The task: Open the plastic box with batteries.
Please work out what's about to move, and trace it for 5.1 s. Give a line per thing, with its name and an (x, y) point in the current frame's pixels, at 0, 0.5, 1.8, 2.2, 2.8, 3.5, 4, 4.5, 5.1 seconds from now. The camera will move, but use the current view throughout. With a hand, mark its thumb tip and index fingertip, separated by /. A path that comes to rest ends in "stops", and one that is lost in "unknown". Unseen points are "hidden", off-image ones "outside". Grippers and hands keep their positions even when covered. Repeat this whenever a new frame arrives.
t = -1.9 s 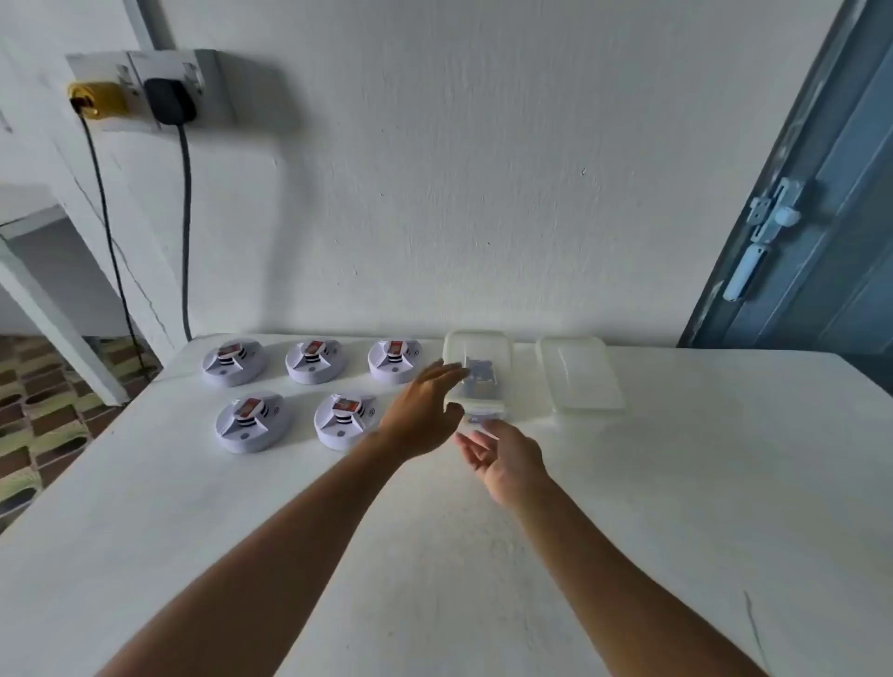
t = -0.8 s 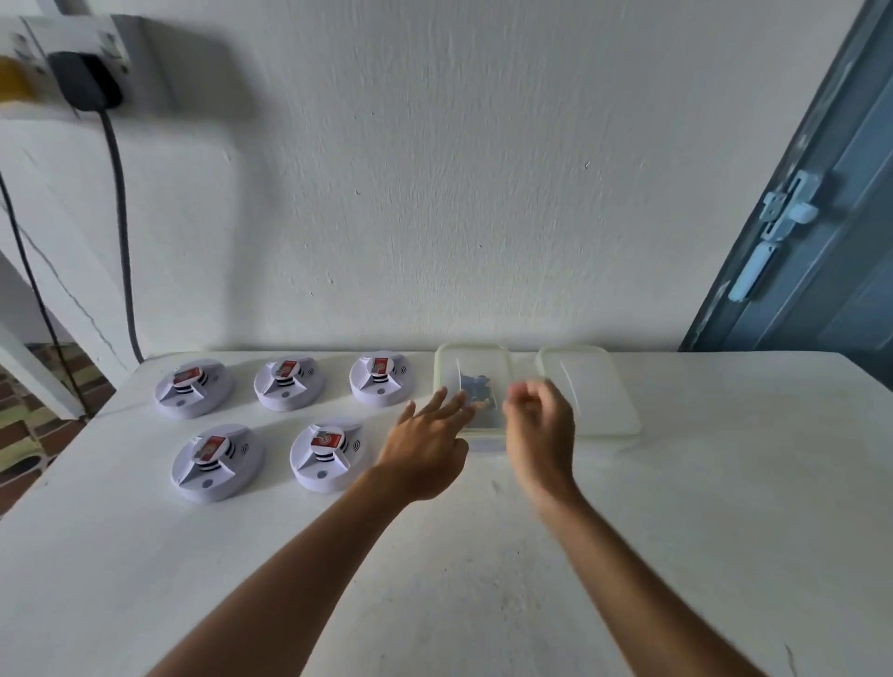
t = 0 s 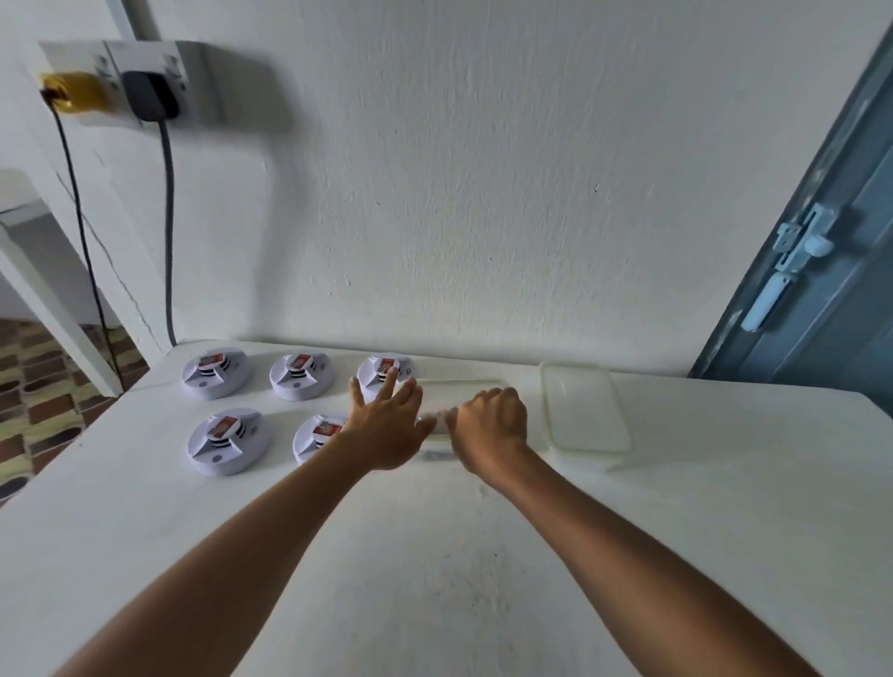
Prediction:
left hand: (433, 415)/(418, 384) (430, 419)/(419, 384) (443, 479)/(435, 461) (443, 426)/(427, 398) (443, 428)/(424, 390) (446, 430)/(429, 407) (457, 490)/(457, 468) (424, 433)/(414, 411) (423, 432)/(416, 402)
right hand: (461, 421)/(484, 419) (443, 464)/(446, 477) (467, 403)/(475, 389) (450, 425)/(488, 428) (435, 494)/(437, 505) (382, 513)/(396, 536) (452, 402)/(452, 378) (455, 427)/(493, 419) (441, 456)/(441, 462)

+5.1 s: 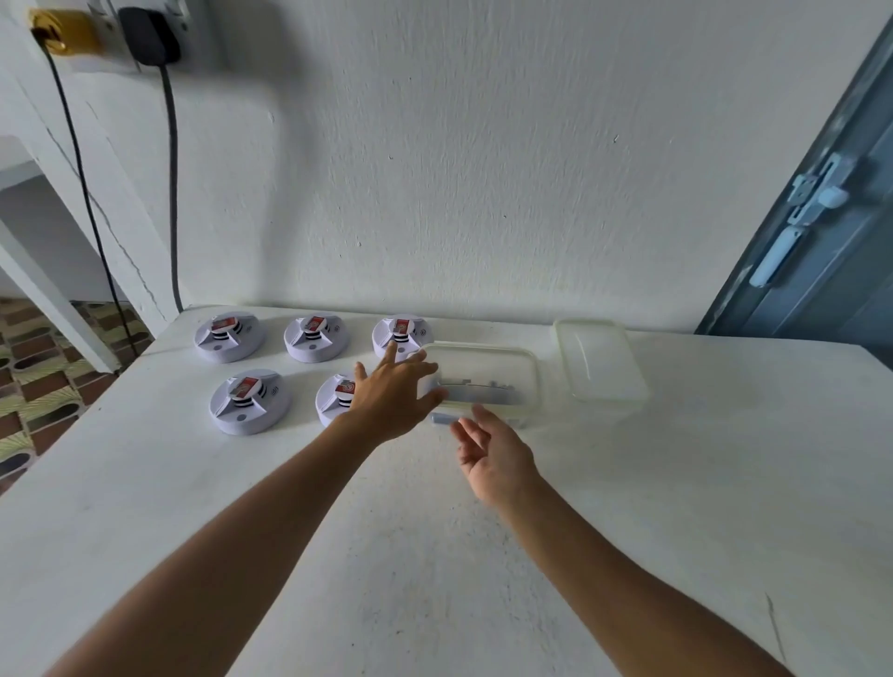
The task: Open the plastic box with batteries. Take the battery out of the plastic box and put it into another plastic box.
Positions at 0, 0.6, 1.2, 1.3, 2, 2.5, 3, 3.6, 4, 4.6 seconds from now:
clear plastic box full of batteries: (477, 391) (477, 391) (468, 394) (466, 395) (469, 383) (469, 383) (471, 377) (493, 341) (489, 371) (482, 386)
clear lid with green seal: (477, 375) (479, 373) (467, 381) (466, 384) (472, 370) (423, 312) (385, 319) (442, 383) (475, 403) (478, 411)
left hand: (447, 386)/(436, 359) (445, 386)/(436, 369) (446, 388)/(429, 360) (446, 390)/(427, 356) (454, 369)/(437, 337) (459, 257)/(429, 278) (364, 305)/(381, 290) (419, 370)/(428, 364) (425, 390)/(434, 392) (425, 405)/(432, 401)
right hand: (466, 407)/(465, 415) (457, 408)/(462, 414) (468, 398)/(487, 403) (464, 394)/(480, 404) (502, 372)/(525, 373) (443, 290)/(442, 278) (471, 421)/(467, 404) (506, 398)/(495, 393) (501, 431)/(493, 426) (492, 439)/(478, 430)

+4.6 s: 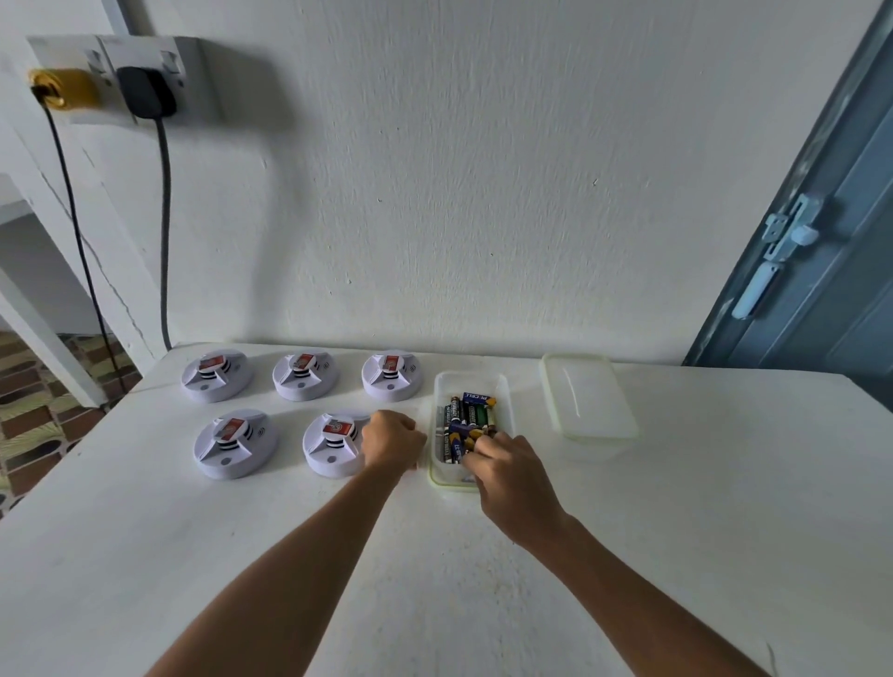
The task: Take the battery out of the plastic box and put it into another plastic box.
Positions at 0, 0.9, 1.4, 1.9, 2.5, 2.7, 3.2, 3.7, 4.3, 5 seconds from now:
clear plastic box full of batteries: (472, 424) (471, 404) stops
clear lid with green seal: (467, 449) (468, 431) stops
clear plastic box: (587, 409) (587, 409) (587, 409) (587, 409) (587, 409) (587, 409) (582, 407) (600, 403) stops
left hand: (414, 444)/(421, 441) (451, 512)/(439, 466) (449, 471)/(440, 439) (431, 462)/(434, 439) (572, 420)/(588, 406) (567, 418)/(592, 403) (589, 431)/(596, 403) (589, 407)/(568, 377) stops
right hand: (482, 480)/(468, 471) (494, 511)/(524, 460) (489, 474)/(505, 445) (498, 474)/(509, 450) (587, 433)/(589, 443) (584, 437)/(588, 445) (595, 373)/(574, 353) (616, 400)/(634, 379) (605, 416)/(602, 429) (611, 435)/(629, 446)

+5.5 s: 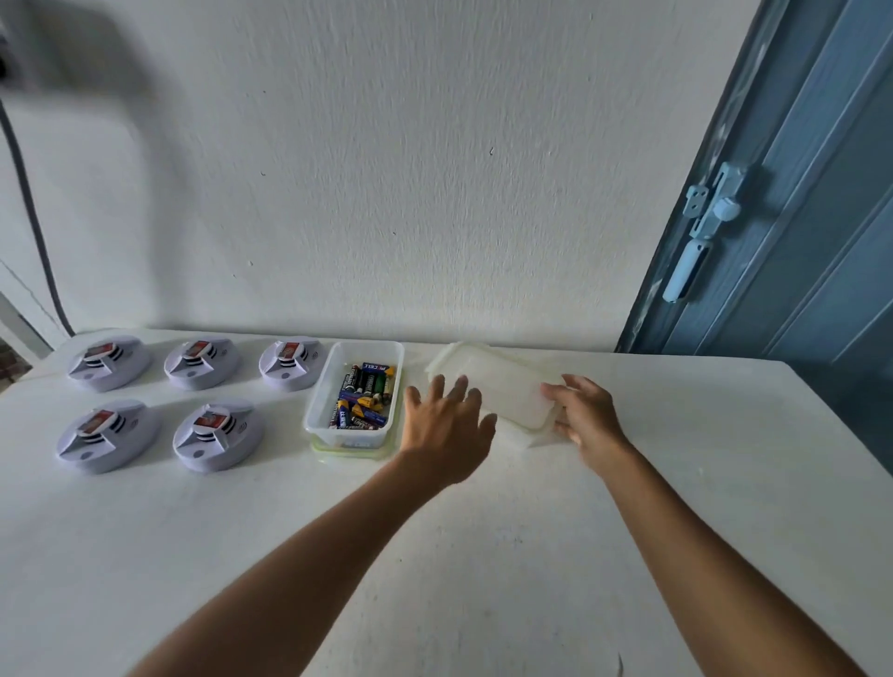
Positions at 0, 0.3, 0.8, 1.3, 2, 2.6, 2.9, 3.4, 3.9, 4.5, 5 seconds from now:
clear plastic box: (497, 399) (492, 399) (490, 399) (490, 399) (504, 400) (498, 405) (498, 405) (497, 407) (490, 407) (492, 419) (487, 411)
clear lid with green seal: (497, 385) (492, 387) (491, 386) (489, 386) (504, 387) (499, 392) (497, 392) (497, 394) (490, 392) (492, 366) (424, 325)
left hand: (492, 409)/(475, 386) (490, 397)/(462, 369) (491, 402)/(463, 370) (492, 399)/(473, 376) (482, 405)/(471, 371) (475, 402)/(468, 369) (475, 402)/(468, 369) (496, 410)/(478, 403) (485, 407)/(471, 367) (488, 357)/(465, 337) (401, 324)/(413, 309)
right hand: (539, 388)/(554, 378) (496, 413)/(515, 429) (487, 427)/(481, 439) (526, 400)/(556, 393) (501, 421)/(512, 428) (490, 419)/(501, 430) (494, 415)/(522, 434) (546, 392)/(563, 377) (533, 413)/(544, 426) (527, 368)/(522, 366) (482, 410)/(469, 397)

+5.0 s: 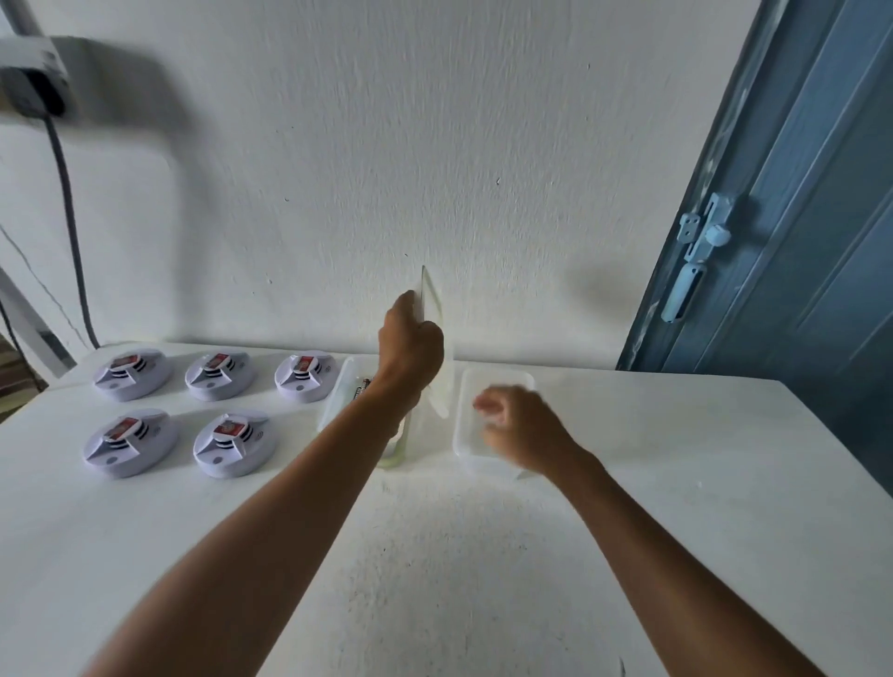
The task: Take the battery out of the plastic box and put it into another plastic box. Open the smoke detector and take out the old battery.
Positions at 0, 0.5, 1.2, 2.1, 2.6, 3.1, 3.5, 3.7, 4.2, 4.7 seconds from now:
clear plastic box: (494, 422) (566, 368) (507, 413) (506, 421) stops
clear lid with green seal: (435, 339) (480, 398) (500, 433) stops
round white smoke detector: (234, 444) (234, 444) (234, 444) (234, 444) (234, 444) (225, 430) (205, 415) (200, 421) (172, 427) (133, 406)
white smoke detector back plate: hidden hidden hidden hidden hidden hidden (208, 413) (200, 420) (207, 418) (214, 447)
blue and yellow battery: hidden hidden hidden hidden hidden hidden hidden hidden (166, 443) (129, 422)
blue and yellow battery: hidden hidden hidden hidden hidden hidden hidden hidden (181, 434) (144, 414)
left hand: (414, 338)/(425, 324) (457, 377)/(457, 370) (441, 432)/(447, 431) (443, 427)/(459, 425) (294, 422)/(297, 389) (251, 451)/(265, 423) (182, 402)/(237, 398) (176, 400)/(228, 400) (140, 406)/(196, 410) (98, 388)/(148, 385)
right hand: (488, 420)/(477, 409) (554, 414)/(548, 420) (522, 455)/(502, 455) (508, 459)/(494, 437) (345, 435)/(336, 384) (224, 434)/(227, 393) (194, 424)/(233, 391) (190, 434)/(229, 395) (184, 417)/(218, 405) (210, 448)/(232, 431)

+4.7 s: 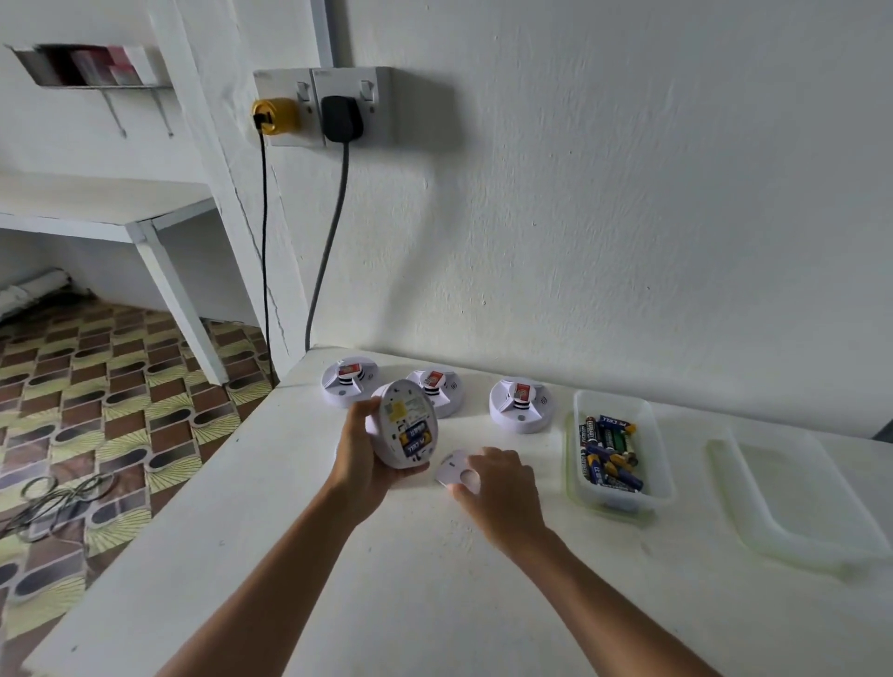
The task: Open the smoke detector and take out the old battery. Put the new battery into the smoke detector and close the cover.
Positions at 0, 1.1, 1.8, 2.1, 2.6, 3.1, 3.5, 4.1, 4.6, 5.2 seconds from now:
round white smoke detector: (403, 424) (802, 439) (780, 428) (737, 425) (723, 425) (731, 421) (733, 417) (707, 430) (595, 400) (548, 407)
blue and yellow battery: (417, 444) (803, 455) (803, 447) (754, 463) stops
blue and yellow battery: (413, 434) (815, 445) (794, 435) (748, 432) (736, 432) (758, 434) (794, 417) (748, 462) stops
left hand: (382, 404)/(411, 404) (762, 397)/(831, 409) (793, 392)/(785, 396) (722, 389)/(746, 392) (700, 390)/(735, 396) (711, 386)/(747, 404) (705, 383)/(745, 394) (682, 395)/(711, 403) (570, 368)/(603, 373) (528, 376)/(560, 380)
right hand: (456, 474)/(466, 456) (797, 460)/(804, 450) (801, 451)/(802, 431) (759, 450)/(755, 451) (754, 429)/(745, 412) (758, 438)/(746, 431) (800, 405)/(793, 400) (779, 457)/(767, 451) (671, 415)/(649, 406) (593, 464)/(591, 455)

